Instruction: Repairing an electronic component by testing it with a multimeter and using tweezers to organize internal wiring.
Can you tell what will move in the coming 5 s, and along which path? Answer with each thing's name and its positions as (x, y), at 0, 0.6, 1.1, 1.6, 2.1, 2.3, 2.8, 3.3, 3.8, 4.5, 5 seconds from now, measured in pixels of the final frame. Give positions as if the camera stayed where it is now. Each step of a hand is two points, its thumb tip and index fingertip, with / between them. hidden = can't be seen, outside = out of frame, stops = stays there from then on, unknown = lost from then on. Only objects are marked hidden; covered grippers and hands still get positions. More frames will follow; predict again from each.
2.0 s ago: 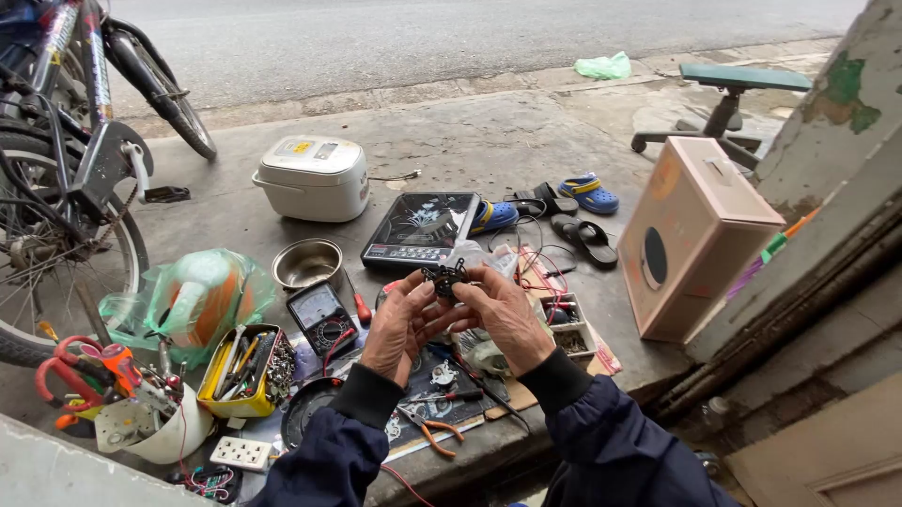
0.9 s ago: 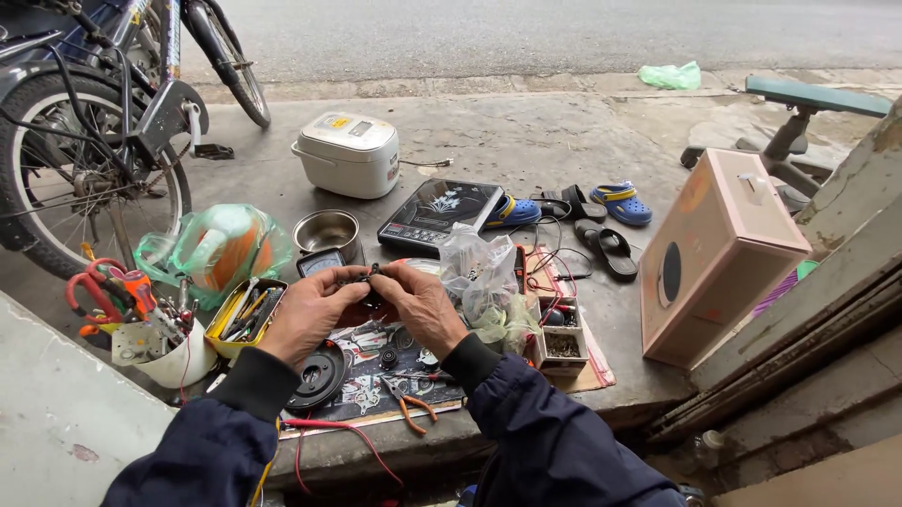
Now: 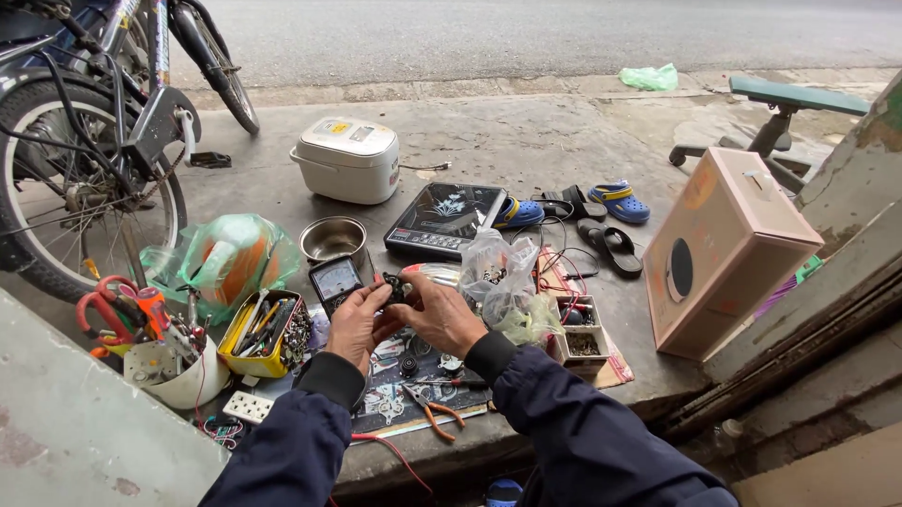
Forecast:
small black electrical switch component: (395, 290) (393, 297) (391, 299) (391, 303) (397, 304) (396, 304) (391, 309) (386, 316) (386, 322) (389, 330) (392, 329)
left hand: (389, 284)/(383, 286) (390, 295)/(386, 292) (387, 298)/(386, 293) (388, 302)/(388, 295) (394, 301)/(389, 294) (394, 301)/(388, 294) (380, 303)/(385, 298) (385, 312)/(383, 308) (383, 317)/(380, 316) (384, 326)/(380, 320) (387, 333)/(385, 318)
right hand: (392, 308)/(399, 277) (394, 318)/(397, 287) (391, 318)/(393, 289) (392, 320)/(395, 290) (392, 325)/(397, 293) (392, 323)/(398, 292) (400, 319)/(401, 297) (388, 327)/(389, 302) (387, 334)/(389, 308) (396, 325)/(390, 319) (400, 315)/(394, 315)

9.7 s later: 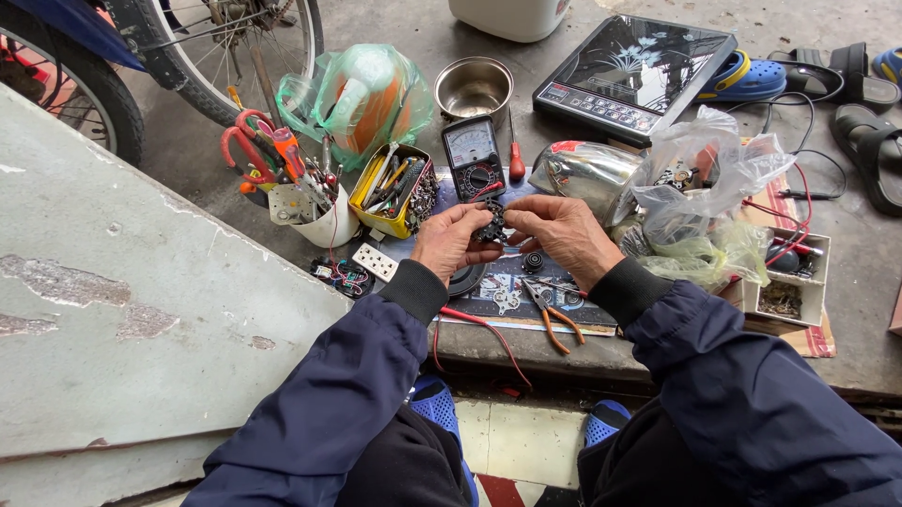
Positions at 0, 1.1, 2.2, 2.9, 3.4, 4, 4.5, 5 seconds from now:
small black electrical switch component: (492, 223) (492, 223) (477, 201) (396, 304) (472, 338) (478, 332) (482, 334) (490, 337)
left hand: (488, 215)/(488, 208) (482, 210)/(488, 204) (469, 202)/(467, 182) (391, 319)/(379, 281) (474, 335)/(459, 331) (480, 334)/(467, 333) (484, 334)/(471, 334) (492, 334)/(480, 331)
right hand: (507, 217)/(503, 209) (510, 213)/(507, 211) (589, 201)/(586, 216) (553, 289)/(548, 289) (524, 326)/(521, 324) (532, 305)/(528, 303) (519, 287)/(517, 273) (524, 259)/(526, 241)

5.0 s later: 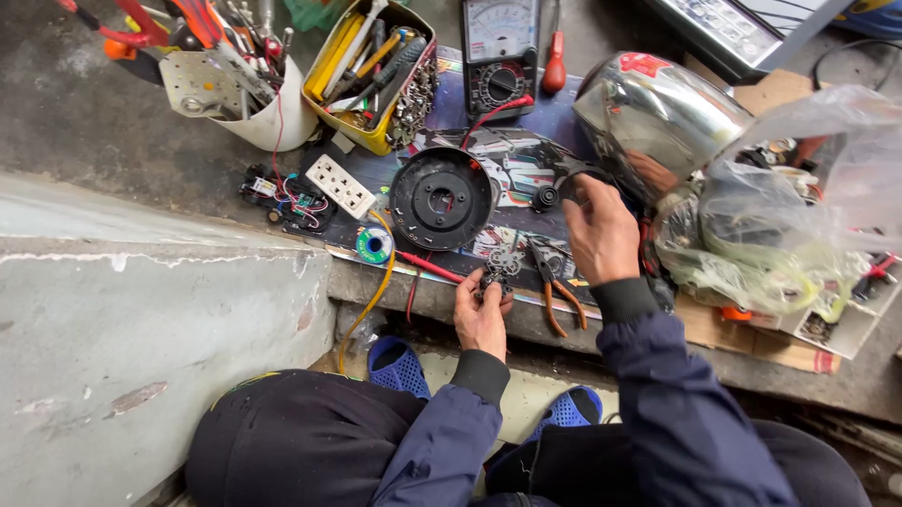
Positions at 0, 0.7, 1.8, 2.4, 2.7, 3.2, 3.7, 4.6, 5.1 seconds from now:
small black electrical switch component: (492, 283) (505, 330) (489, 349) (492, 349) (491, 349) (493, 351) (494, 353) (497, 163) (473, 166)
left hand: (496, 283)/(481, 271) (508, 352)/(487, 310) (496, 369)/(481, 324) (494, 367)/(478, 322) (495, 368)/(480, 323) (497, 369)/(482, 325) (500, 373)/(488, 330) (485, 155)/(482, 141) (473, 156)/(466, 151)
right hand: (565, 207)/(574, 180) (557, 342)/(554, 323) (509, 348)/(514, 340) (513, 347)/(512, 341) (509, 348)/(514, 341) (510, 349)/(514, 343) (512, 352)/(516, 347) (515, 177)/(518, 137) (496, 179)/(497, 142)

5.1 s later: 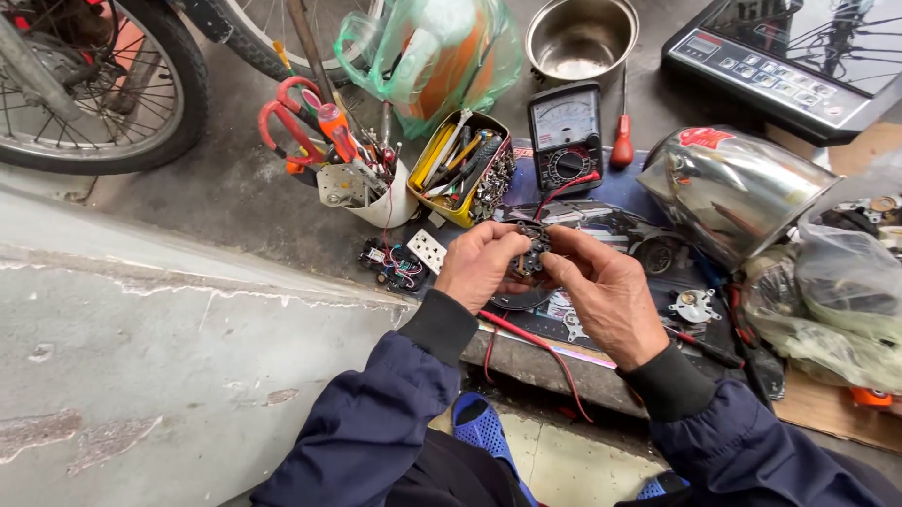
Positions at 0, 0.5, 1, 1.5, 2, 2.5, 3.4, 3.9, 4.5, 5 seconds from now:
small black electrical switch component: (530, 249) (548, 252) (560, 251) (558, 249) (560, 258) (554, 260) (557, 257) (563, 268) (573, 276) (592, 272)
left hand: (530, 242)/(526, 236) (536, 230)/(543, 240) (550, 257)/(547, 233) (546, 264)/(547, 233) (544, 267)/(549, 236) (542, 263)/(542, 235) (553, 263)/(547, 238) (561, 263)/(556, 248) (571, 268)/(565, 257) (570, 278)/(565, 262)
right hand: (548, 260)/(550, 229) (567, 258)/(562, 232) (573, 255)/(569, 229) (567, 251)/(569, 243) (569, 257)/(571, 255) (563, 247)/(566, 247) (571, 245)/(570, 247) (592, 276)/(580, 259) (602, 285)/(589, 266) (653, 295)/(634, 270)

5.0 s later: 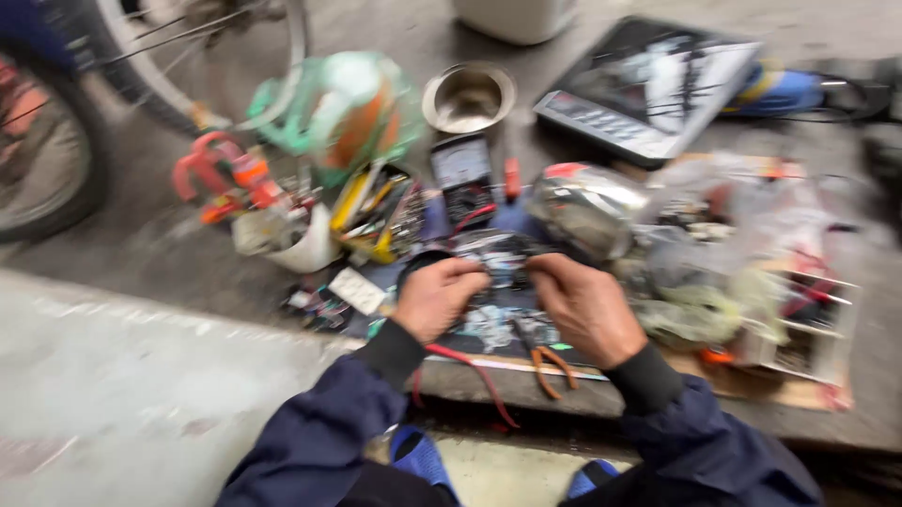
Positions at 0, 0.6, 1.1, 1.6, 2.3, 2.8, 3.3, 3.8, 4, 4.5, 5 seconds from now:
small black electrical switch component: (499, 275) (455, 354) (501, 334) (499, 345) (494, 351) (500, 354) (504, 358) (502, 361) (503, 363) (494, 372) hidden
left hand: (484, 284)/(481, 274) (440, 351)/(453, 327) (493, 329)/(493, 314) (494, 336)/(492, 323) (491, 342)/(488, 328) (496, 344)/(492, 329) (500, 349)/(498, 336) (496, 355)/(495, 341) (499, 357)/(496, 343) (500, 371)/(494, 360) (496, 327)/(491, 329)
right hand: (541, 282)/(526, 267) (595, 364)/(592, 322) (578, 349)/(585, 335) (573, 355)/(574, 333) (576, 358)/(579, 339) (576, 364)/(577, 345) (580, 369)/(577, 341) (582, 372)/(577, 343) stops

